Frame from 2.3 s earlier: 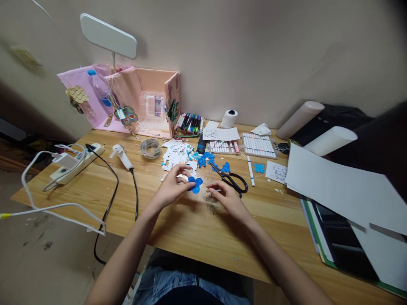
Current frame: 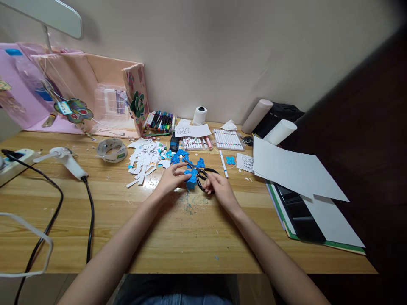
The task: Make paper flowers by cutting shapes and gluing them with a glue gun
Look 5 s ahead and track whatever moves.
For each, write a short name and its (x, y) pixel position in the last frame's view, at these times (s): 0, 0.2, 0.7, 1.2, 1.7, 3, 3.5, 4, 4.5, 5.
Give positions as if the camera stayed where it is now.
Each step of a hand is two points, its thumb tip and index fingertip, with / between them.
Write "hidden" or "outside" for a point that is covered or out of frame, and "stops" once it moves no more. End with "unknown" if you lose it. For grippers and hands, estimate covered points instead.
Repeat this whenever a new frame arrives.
dark blue paper flower with white back: (191, 176) (193, 172) (197, 174) (190, 169) (194, 176) (197, 178) (189, 169) (198, 175) (190, 168) (197, 174)
left hand: (194, 175)/(189, 164) (195, 173)/(190, 164) (198, 173)/(191, 167) (192, 167)/(183, 163) (201, 174)/(190, 168) (201, 176)/(194, 169) (192, 167)/(187, 169) (201, 175)/(195, 176) (193, 166)/(189, 174) (198, 171)/(194, 176)
right hand: (207, 173)/(206, 185) (187, 188)/(190, 183) (191, 182)/(190, 188) (206, 174)/(202, 174) (202, 178)/(200, 180) (205, 179)/(205, 182) (202, 178)/(202, 187) (197, 179)/(201, 184) (194, 183)/(196, 181) (195, 181)/(196, 186)

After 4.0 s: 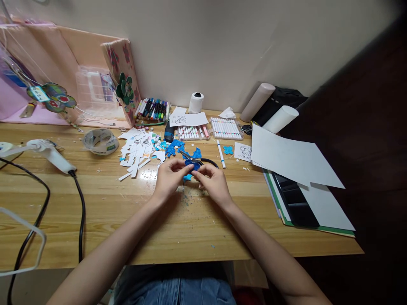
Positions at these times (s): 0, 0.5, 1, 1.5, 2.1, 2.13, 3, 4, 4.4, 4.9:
dark blue paper flower with white back: (193, 166) (184, 159) (192, 165) (163, 145) (196, 171) stops
left hand: (196, 166)/(190, 168) (187, 157)/(183, 165) (193, 162)/(189, 168) (164, 141)/(166, 149) (194, 169)/(199, 170) (194, 169)/(200, 169) (190, 169)/(190, 177) (183, 159)/(179, 161) (194, 167)/(194, 170) (191, 164)/(187, 168)
right hand: (192, 171)/(196, 176) (188, 175)/(191, 172) (189, 173)/(191, 178) (189, 177)/(189, 178) (200, 165)/(194, 179) (199, 167)/(195, 178) (194, 171)/(197, 173) stops

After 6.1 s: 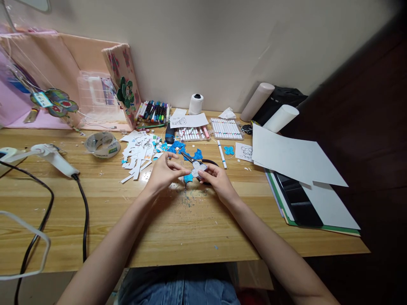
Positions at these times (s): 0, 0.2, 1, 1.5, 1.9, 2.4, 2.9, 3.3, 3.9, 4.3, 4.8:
dark blue paper flower with white back: (198, 169) (198, 170) (198, 171) (199, 169) (190, 173) (186, 169) (185, 168) (182, 165) (184, 170) stops
black scissors: (202, 164) (202, 164) (202, 164) (202, 164) (203, 169) (202, 169) (194, 176) (212, 165) (196, 182) stops
left hand: (192, 170)/(181, 162) (190, 165)/(182, 159) (196, 171)/(191, 175) (197, 167)/(189, 173) (195, 168)/(193, 172) (190, 163)/(187, 168) (189, 162)/(182, 170) (187, 159)/(182, 167) (189, 161)/(187, 166) (189, 161)/(186, 167) (190, 162)/(185, 170)
right hand: (197, 171)/(199, 173) (198, 171)/(199, 173) (203, 168)/(205, 174) (204, 166)/(206, 173) (206, 175)/(205, 168) (215, 173)/(212, 169) (200, 185)/(200, 182) (203, 169)/(206, 174) (206, 182)/(189, 194) (209, 184)/(189, 194) (204, 188)/(191, 196)

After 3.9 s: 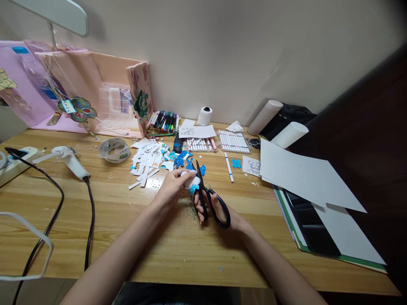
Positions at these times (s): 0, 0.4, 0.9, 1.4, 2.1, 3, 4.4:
dark blue paper flower with white back: (192, 180) (193, 180) (193, 181) (195, 180) (204, 182) (209, 190) (219, 177)
black scissors: (205, 195) (206, 196) (206, 196) (216, 186) (218, 185) (221, 184) (221, 184)
small turquoise paper scrap: (193, 190) (193, 190) (193, 190) (193, 190) (193, 190) hidden (191, 168)
left hand: (198, 172)/(195, 176) (198, 172)/(194, 178) (199, 173)/(193, 181) (199, 173)/(197, 178) (207, 182)/(209, 181) (209, 183)/(205, 187) (192, 175)/(190, 178)
right hand: (215, 195)/(196, 206) (219, 198)/(196, 206) (213, 202)/(198, 208) (210, 187)/(211, 196) (216, 178)/(209, 184) (210, 185)/(212, 187) (224, 172)/(225, 177)

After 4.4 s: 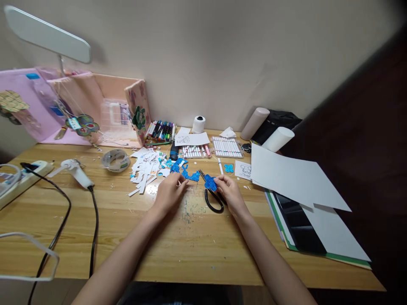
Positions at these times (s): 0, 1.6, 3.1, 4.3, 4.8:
dark blue paper flower with white back: (210, 183) (181, 185) (188, 186) (187, 186) (189, 193)
light blue paper flower: (229, 169) (229, 169) (230, 166) (191, 183) (191, 192)
right hand: (213, 178)/(215, 182) (181, 182)/(189, 185) (230, 170)/(233, 166) (194, 186)/(197, 188) (195, 187)/(191, 186)

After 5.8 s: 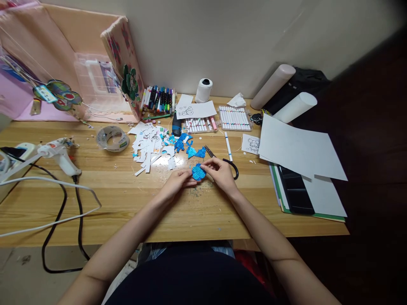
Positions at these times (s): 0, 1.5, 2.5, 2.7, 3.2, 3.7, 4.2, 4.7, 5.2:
dark blue paper flower with white back: (197, 174) (196, 170) (196, 173) (190, 164) (188, 167) (187, 163) (189, 165) (190, 167) (190, 161)
light blue paper flower: (199, 172) (199, 169) (199, 168) (198, 165) (190, 165) (189, 168) (191, 166) (192, 164) (225, 144)
left hand: (196, 171)/(199, 175) (194, 170)/(195, 171) (193, 171)/(195, 172) (186, 167)/(188, 166) (191, 170)/(190, 169) (188, 167)/(187, 170) (189, 167)/(188, 170) (189, 165)/(190, 167) (188, 162)/(188, 162)
right hand: (201, 166)/(202, 167) (203, 166)/(199, 169) (205, 166)/(207, 166) (204, 169)/(207, 168) (195, 172)/(195, 173) (190, 176)/(190, 180) (196, 170)/(198, 173) (197, 168)/(199, 172) (229, 150)/(229, 155)

